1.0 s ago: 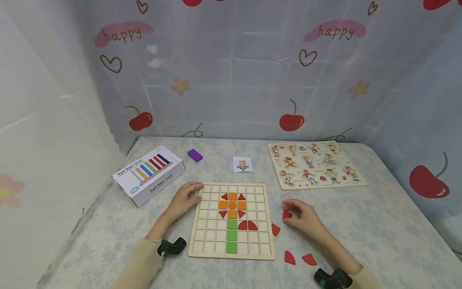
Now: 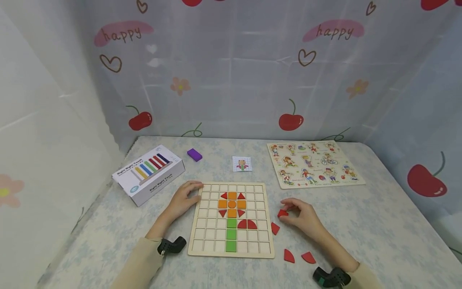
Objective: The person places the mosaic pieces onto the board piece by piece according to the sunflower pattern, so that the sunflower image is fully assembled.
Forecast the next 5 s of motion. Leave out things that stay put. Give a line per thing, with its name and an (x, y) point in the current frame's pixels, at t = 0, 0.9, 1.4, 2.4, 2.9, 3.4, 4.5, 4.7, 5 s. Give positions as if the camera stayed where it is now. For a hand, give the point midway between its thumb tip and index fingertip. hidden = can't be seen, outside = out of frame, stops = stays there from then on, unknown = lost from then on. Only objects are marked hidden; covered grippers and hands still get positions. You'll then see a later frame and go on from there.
red quarter-circle mosaic piece: (282, 214) (241, 234) stops
right hand: (281, 210) (240, 233) (241, 233) (239, 234) (247, 225) (273, 226) (276, 226) (277, 224) (277, 221)

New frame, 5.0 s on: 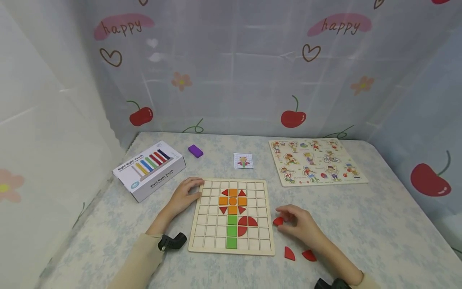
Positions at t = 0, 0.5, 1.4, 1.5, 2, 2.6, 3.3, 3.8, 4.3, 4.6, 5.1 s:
red quarter-circle mosaic piece: (278, 222) (259, 215) (212, 221) stops
red quarter-circle mosaic piece: (309, 255) (309, 255) (309, 255) (309, 255) (309, 255) (309, 255) (309, 255) (309, 255) (308, 255) (306, 249) (292, 227)
right hand: (278, 219) (259, 213) (212, 218) (211, 218) (212, 217) (212, 217) (228, 217) (285, 226) (303, 247) (300, 242) (288, 222)

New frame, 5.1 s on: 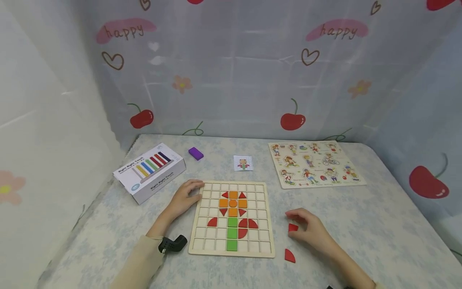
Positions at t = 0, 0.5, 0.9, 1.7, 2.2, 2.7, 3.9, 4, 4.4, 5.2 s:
red quarter-circle mosaic piece: (292, 228) (289, 224) (291, 224) (262, 216) (226, 219) (222, 221) stops
red quarter-circle mosaic piece: (289, 256) (289, 256) (289, 256) (289, 256) (289, 256) (289, 256) (289, 256) (289, 256) (285, 247) (284, 247)
right hand: (288, 224) (289, 223) (289, 221) (261, 215) (224, 218) (220, 218) (287, 253) (287, 252) (288, 243) (283, 244)

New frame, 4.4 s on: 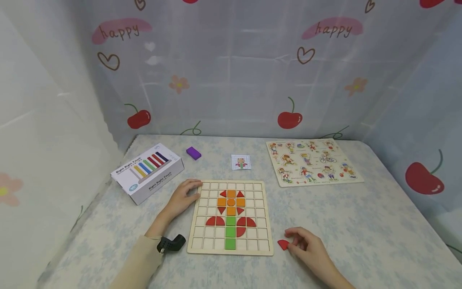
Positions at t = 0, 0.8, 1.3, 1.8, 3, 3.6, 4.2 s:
red quarter-circle mosaic piece: (283, 245) (282, 244) (282, 243) (288, 240) (256, 226) (221, 229) (220, 230)
right hand: (286, 240) (282, 241) (282, 241) (286, 237) (257, 224) (221, 229) (220, 229)

